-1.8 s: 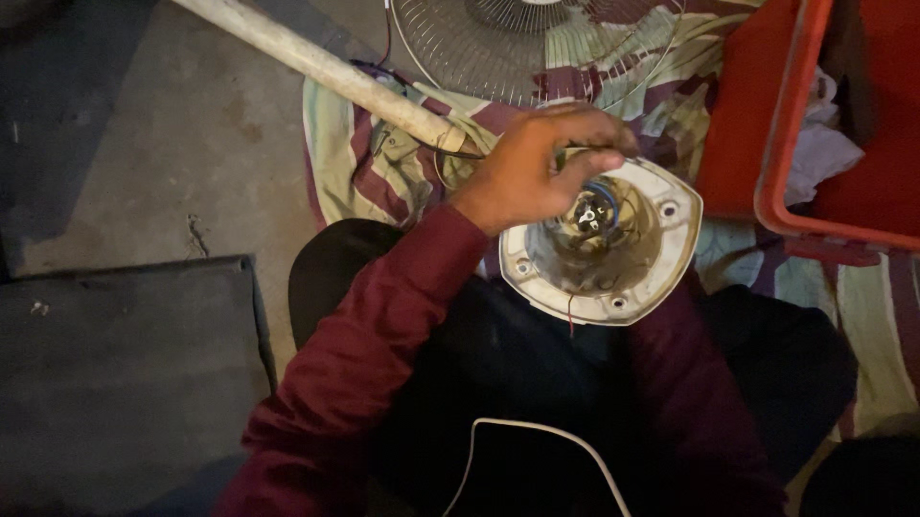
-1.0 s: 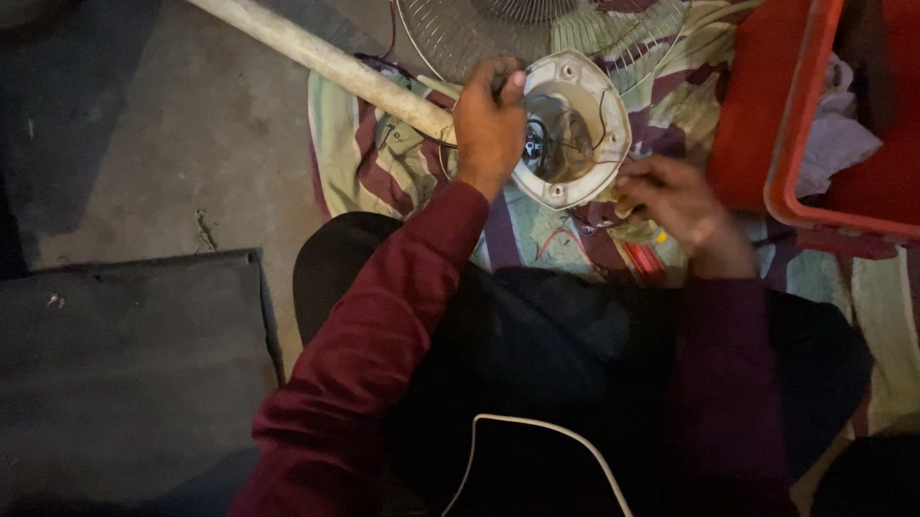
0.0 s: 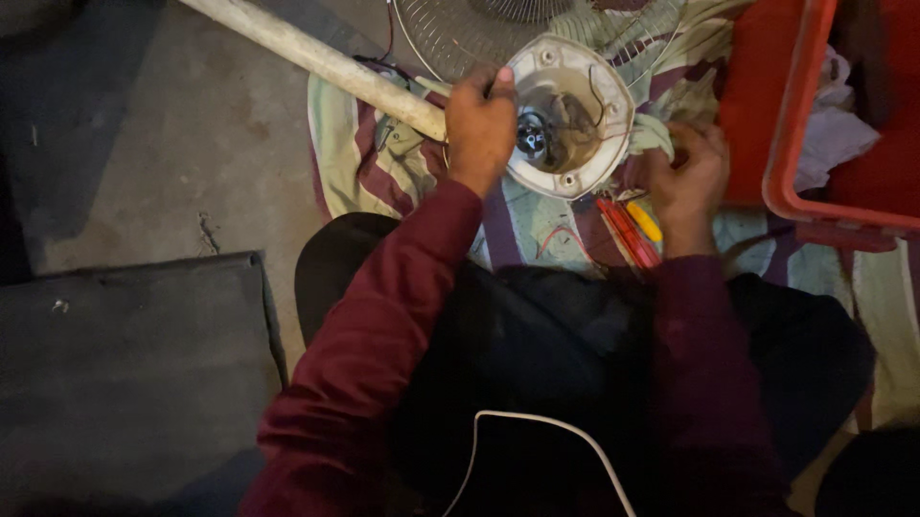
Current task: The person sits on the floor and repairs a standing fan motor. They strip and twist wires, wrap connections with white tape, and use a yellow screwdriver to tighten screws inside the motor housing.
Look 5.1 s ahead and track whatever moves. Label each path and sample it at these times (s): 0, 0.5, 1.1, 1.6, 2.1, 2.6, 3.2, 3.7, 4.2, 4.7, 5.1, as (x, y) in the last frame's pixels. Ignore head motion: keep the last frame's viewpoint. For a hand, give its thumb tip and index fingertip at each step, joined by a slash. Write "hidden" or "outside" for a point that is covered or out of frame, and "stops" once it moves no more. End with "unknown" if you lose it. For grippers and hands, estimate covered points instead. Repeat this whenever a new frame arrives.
white fan motor housing: (563, 116) (554, 134) (567, 120) (567, 128) (567, 141) (563, 148) (568, 152) (571, 153) (573, 145) stops
left hand: (505, 72)/(505, 81) (510, 88)/(501, 81) (521, 96)/(507, 90) (530, 103)/(513, 95) (535, 123)/(518, 103) (536, 134)/(523, 102) (544, 160)/(537, 90) (538, 153)/(552, 98) (536, 137)/(547, 94) stops
right hand: (656, 145)/(664, 127) (582, 201)/(590, 173) (606, 171)/(604, 131) (572, 212)/(574, 190) (651, 149)/(664, 137) (552, 179)/(548, 160) (554, 177)/(559, 160) (555, 160)/(568, 153) (555, 152)/(566, 143) (552, 157)/(558, 156) (548, 157)/(563, 139)

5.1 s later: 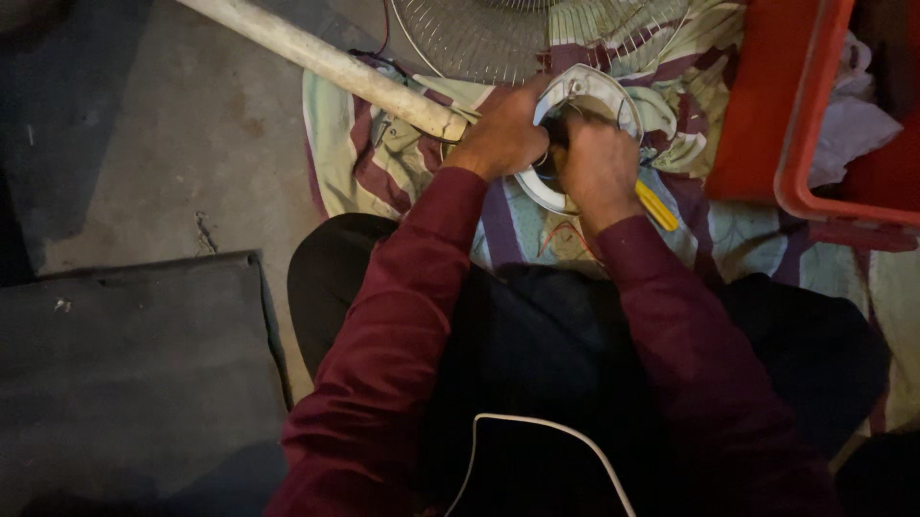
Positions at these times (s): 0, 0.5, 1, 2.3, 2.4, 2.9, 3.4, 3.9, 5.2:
left hand: (535, 134)/(552, 84) (531, 131)/(547, 86) (534, 134)/(554, 91) (537, 161)/(546, 87) (535, 160)/(546, 88) (533, 140)/(537, 82) (535, 141)/(538, 87) (546, 142)/(542, 81) (533, 137)/(541, 89)

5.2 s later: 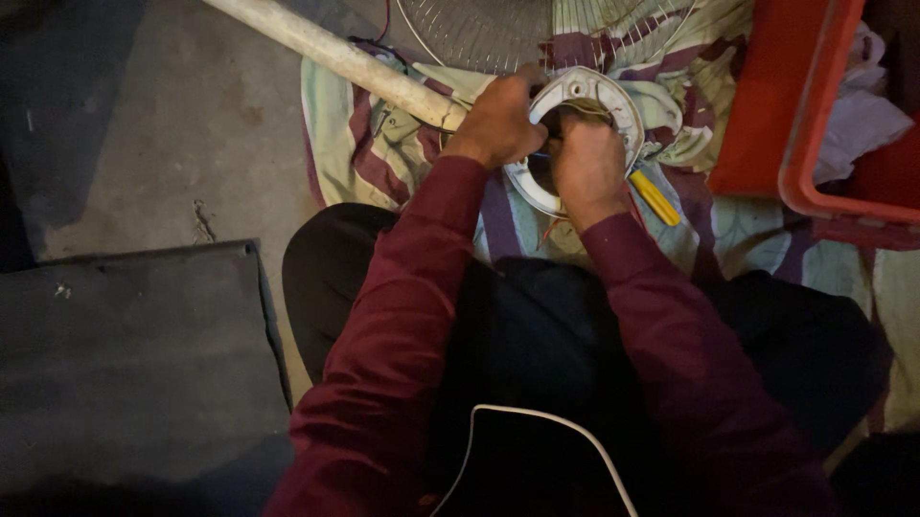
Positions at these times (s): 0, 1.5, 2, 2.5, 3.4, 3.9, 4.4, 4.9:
right hand: (550, 141)/(556, 125) (568, 139)/(570, 124) (564, 154)/(563, 144) (540, 172)/(546, 167) (558, 144)/(568, 143) (559, 146)/(569, 145) (555, 149)/(565, 145) (565, 137)/(563, 136)

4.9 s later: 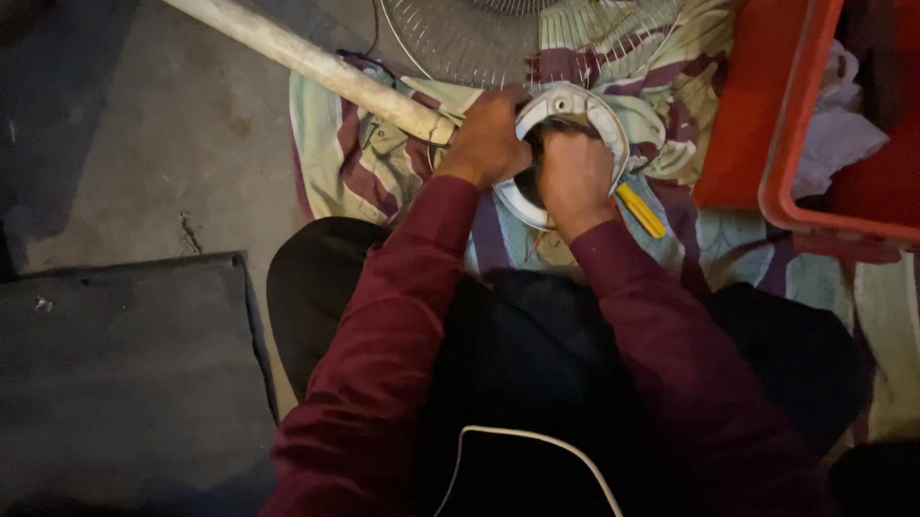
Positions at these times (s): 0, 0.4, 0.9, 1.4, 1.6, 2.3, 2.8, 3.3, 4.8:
white fan motor housing: (562, 154) (563, 165) (558, 163) (561, 158) (560, 160) (562, 160) (560, 171) stops
left hand: (522, 150)/(530, 106) (520, 155)/(528, 108) (516, 159)/(524, 110) (522, 146)/(529, 106) (520, 147)/(528, 106) (542, 140)/(539, 102) (579, 170)/(572, 101) (564, 158)/(571, 125) (582, 132)/(576, 95)
right hand: (552, 151)/(550, 150) (551, 159)/(548, 152) (548, 148)/(546, 141) (546, 160)/(542, 155) (551, 178)/(539, 164) (588, 152)/(598, 142) (644, 124)/(661, 94) (666, 122)/(656, 117) (527, 172)/(539, 164)

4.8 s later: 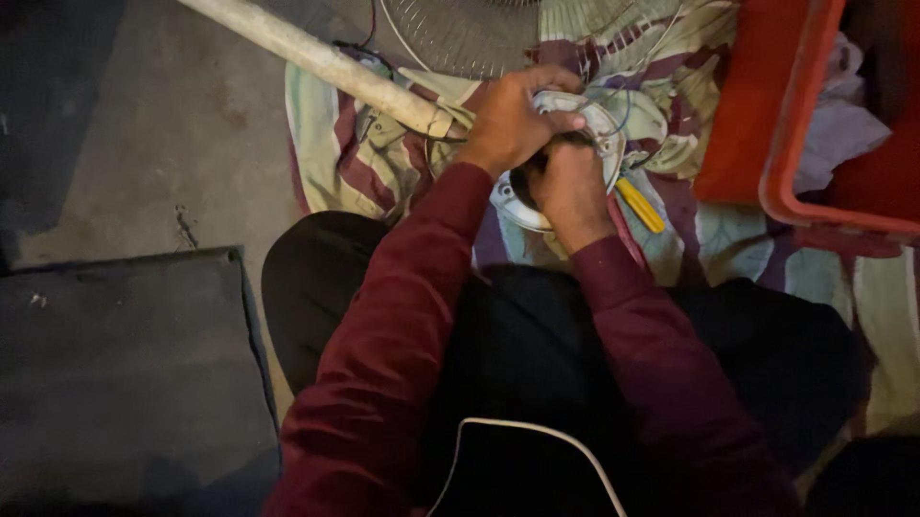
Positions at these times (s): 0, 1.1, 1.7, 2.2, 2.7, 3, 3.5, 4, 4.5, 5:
right hand: (528, 160)/(540, 152) (604, 150)/(593, 136) (526, 170)/(539, 153) (531, 155)/(541, 138) (541, 155)/(550, 148) (541, 153)/(547, 150) (531, 169)/(532, 158) (532, 165)/(543, 166) (523, 175)/(537, 168) (567, 166)/(578, 144)

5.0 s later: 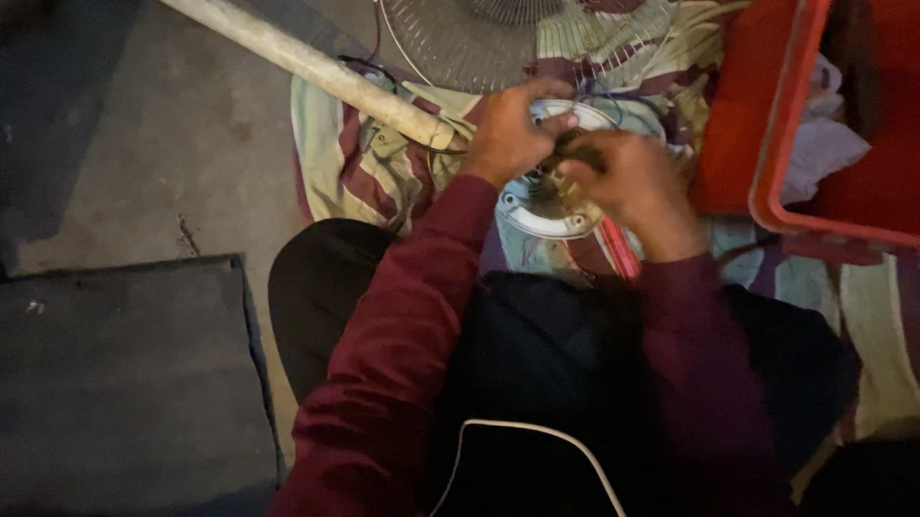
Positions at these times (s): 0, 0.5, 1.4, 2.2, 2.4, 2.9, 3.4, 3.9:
white fan motor housing: (556, 167) (569, 178) (577, 184) (580, 181) stops
left hand: (574, 123)/(567, 92) (600, 144)/(602, 108) (599, 150)/(605, 120) (605, 149)/(608, 120) (602, 150)/(612, 115) (601, 151)/(612, 118) (599, 145)/(614, 114) (592, 135)/(597, 106)
right hand: (566, 173)/(575, 152) (545, 192)/(560, 189) (561, 176)/(568, 174) (561, 170)/(583, 153) (564, 170)/(595, 145) (568, 169)/(594, 154) (553, 198)/(559, 187) (558, 183)/(566, 160)

